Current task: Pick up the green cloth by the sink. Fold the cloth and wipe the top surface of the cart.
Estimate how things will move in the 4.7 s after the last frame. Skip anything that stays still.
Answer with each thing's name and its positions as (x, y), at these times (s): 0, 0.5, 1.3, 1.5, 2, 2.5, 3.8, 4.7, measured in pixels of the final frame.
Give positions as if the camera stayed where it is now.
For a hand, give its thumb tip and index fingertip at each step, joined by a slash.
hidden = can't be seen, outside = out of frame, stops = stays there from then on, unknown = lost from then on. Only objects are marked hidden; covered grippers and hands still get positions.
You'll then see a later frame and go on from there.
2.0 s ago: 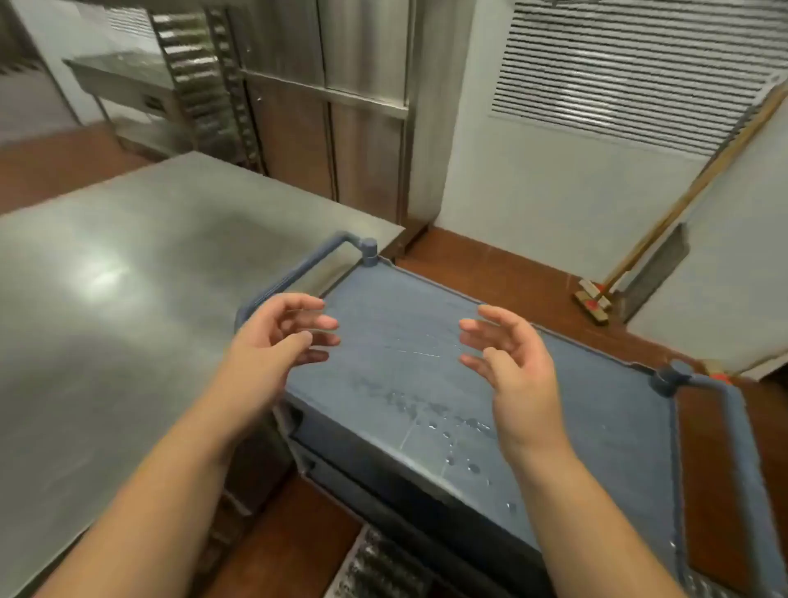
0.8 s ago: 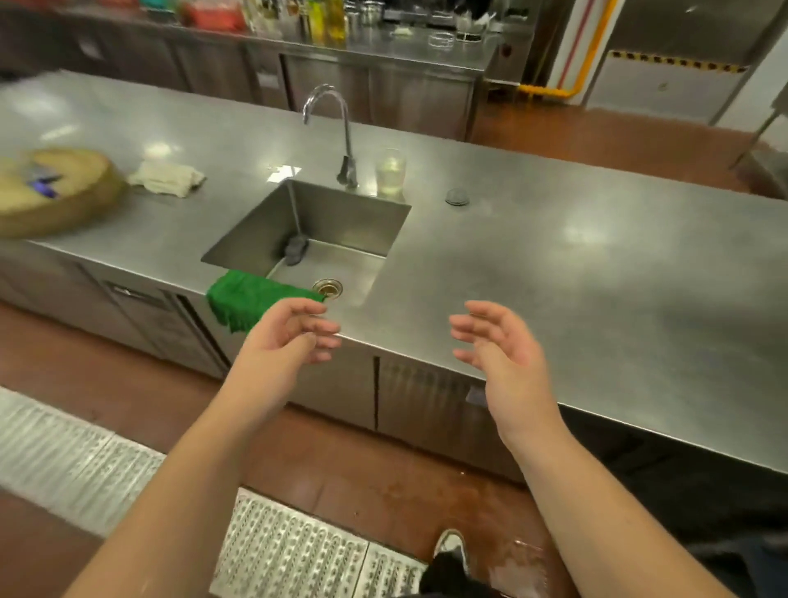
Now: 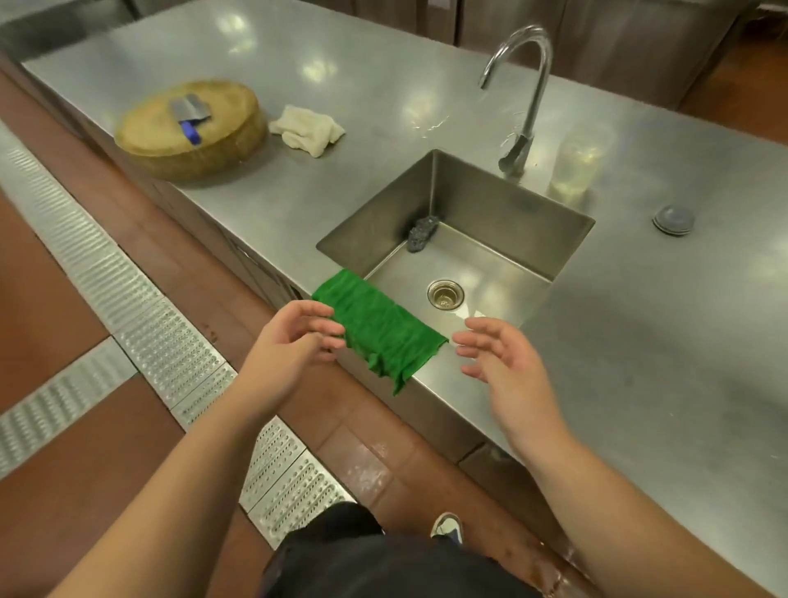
green cloth: (377, 327) (377, 327) (377, 327) (376, 323) (398, 328) (376, 585) outside outside
left hand: (317, 340)/(331, 317) (309, 260)/(323, 252) (348, 287)/(338, 289) (342, 280)/(343, 280) (362, 256)/(366, 247) (332, 461)/(361, 457) outside unknown
right hand: (482, 363)/(466, 328) (432, 329)/(429, 305) (406, 336)/(410, 347) (410, 337)/(410, 332) (438, 375)/(443, 369) outside unknown

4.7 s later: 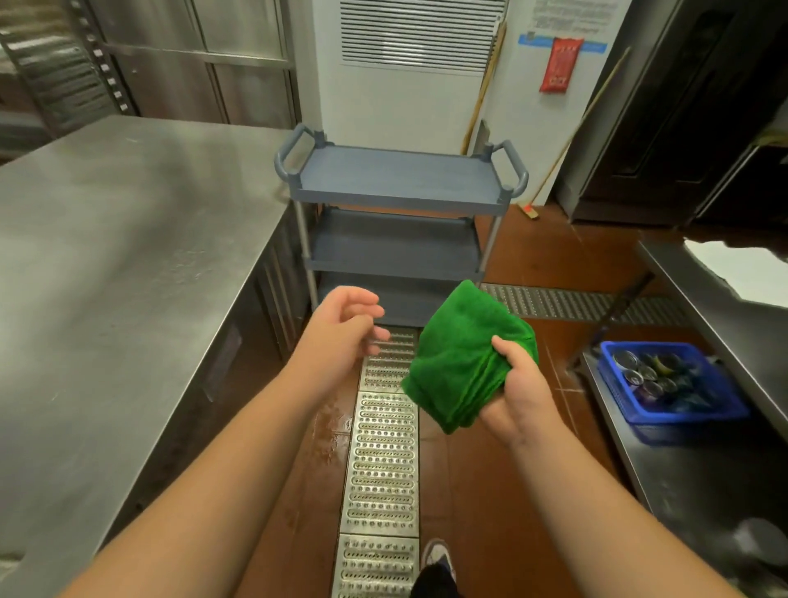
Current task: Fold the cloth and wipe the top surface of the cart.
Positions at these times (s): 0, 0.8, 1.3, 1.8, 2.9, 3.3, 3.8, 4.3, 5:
green cloth: (468, 355) (472, 203) (435, 167) (468, 150) (469, 190) (463, 189) (414, 186) (372, 183) (319, 181)
left hand: (366, 324)/(376, 304) (374, 198)/(378, 186) (356, 150)/(361, 141) (397, 146)/(402, 138) (414, 171)/(420, 168) (395, 171)/(401, 165) (350, 173)/(354, 167) (315, 180)/(318, 174) (294, 193)/(297, 186)
right hand: (486, 340)/(469, 332) (487, 189)/(470, 191) (448, 159)/(435, 158) (476, 136)/(469, 148) (454, 201)/(465, 186) (448, 195)/(456, 186) (396, 193)/(406, 181) (354, 194)/(362, 177) (308, 197)/(300, 177)

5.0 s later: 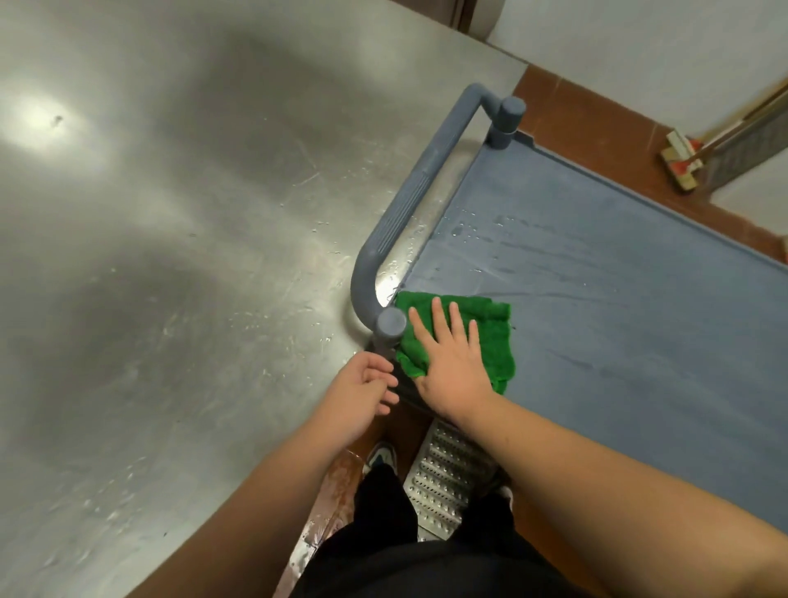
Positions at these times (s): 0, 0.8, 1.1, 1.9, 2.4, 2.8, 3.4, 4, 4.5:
green cloth: (457, 337) (459, 322) (461, 325) (535, 361) (686, 408) outside outside (688, 385) (494, 288)
left hand: (377, 385)/(390, 372) (407, 380)/(405, 346) (406, 374)/(407, 360) (470, 369)/(473, 355) (601, 385)/(621, 372) (756, 430)/(775, 415) (747, 417)/(762, 401) (545, 309)/(566, 297) (462, 271)/(477, 252)
right hand: (411, 372)/(413, 305) (428, 332)/(422, 281) (449, 359)/(412, 317) (533, 405)/(517, 344) (691, 449)/(685, 397) outside outside (633, 400)/(659, 354) (446, 321)/(449, 277)

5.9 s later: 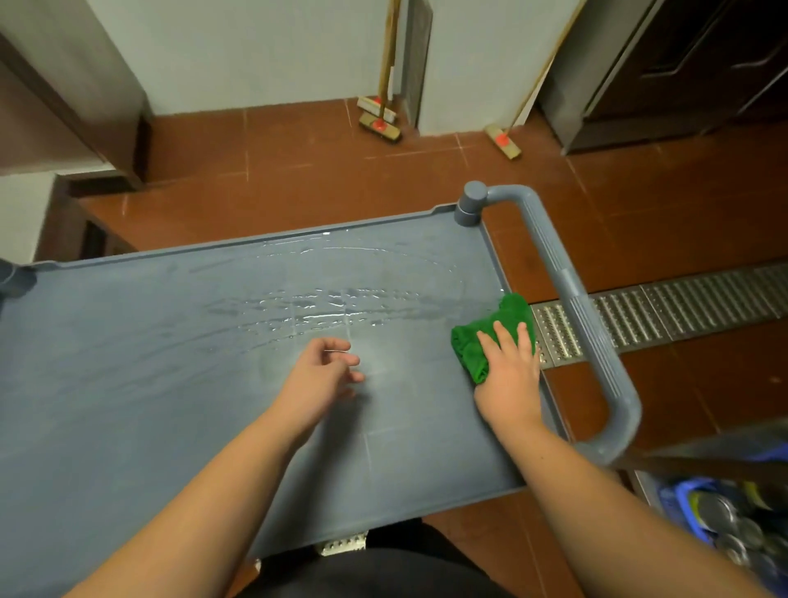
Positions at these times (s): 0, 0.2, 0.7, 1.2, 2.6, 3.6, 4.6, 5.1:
green cloth: (492, 335) (472, 337) (192, 373) outside outside (256, 342) (485, 303) (481, 309)
left hand: (340, 365)/(349, 347) (280, 372)/(290, 351) outside outside outside (159, 405)/(167, 384) (357, 339)/(369, 323) (372, 353)/(386, 335)
right hand: (488, 380)/(483, 331) (449, 372)/(444, 337) (181, 429)/(160, 377) outside outside (270, 372)/(250, 343) (482, 343)/(479, 298) (464, 318)/(494, 284)

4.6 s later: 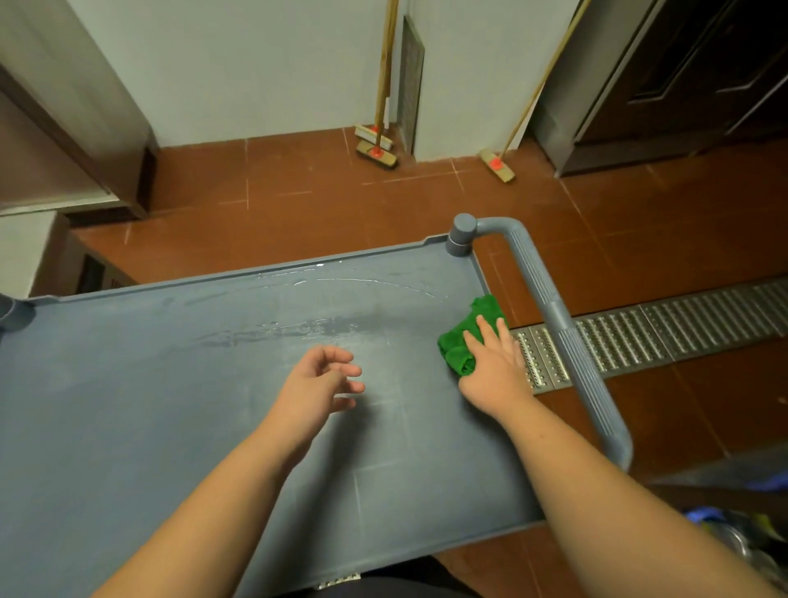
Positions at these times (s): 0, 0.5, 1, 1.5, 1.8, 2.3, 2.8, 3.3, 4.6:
green cloth: (472, 334) (467, 341) (425, 345) (263, 367) (134, 392) outside (60, 391) (313, 322) (248, 303)
left hand: (338, 377)/(350, 361) (354, 392)/(368, 373) (280, 407)/(291, 387) (102, 435)/(109, 415) outside outside outside (175, 382)/(179, 364) (34, 413)/(36, 392)
right hand: (469, 376)/(466, 329) (451, 351)/(480, 315) (405, 359)/(423, 316) (234, 390)/(258, 341) (102, 423)/(128, 366) outside (57, 410)/(46, 362) (321, 339)/(317, 298) (243, 315)/(252, 278)

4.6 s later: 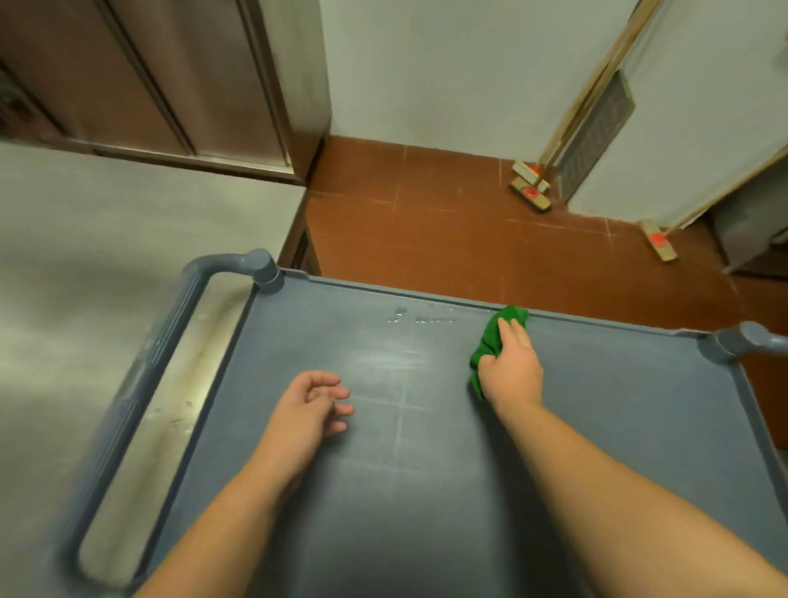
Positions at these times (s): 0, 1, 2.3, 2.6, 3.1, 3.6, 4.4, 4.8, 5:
green cloth: (497, 346) (353, 312) (616, 351) (507, 332) (342, 319) (441, 377) (485, 401) (288, 344) (273, 325)
left hand: (328, 403)/(338, 386) (269, 380)/(279, 356) (497, 405)/(510, 384) (370, 384)/(383, 363) (265, 376)/(277, 355) (377, 390)/(384, 366) (498, 384)/(511, 380) (295, 338)/(298, 323) (292, 349)/(278, 297)
right hand: (494, 358)/(504, 321) (358, 332)/(359, 294) (606, 361)/(620, 332) (496, 340)/(511, 314) (338, 333)/(338, 299) (448, 374)/(447, 341) (498, 384)/(490, 360) (397, 382)/(404, 352) (398, 398)/(412, 358)

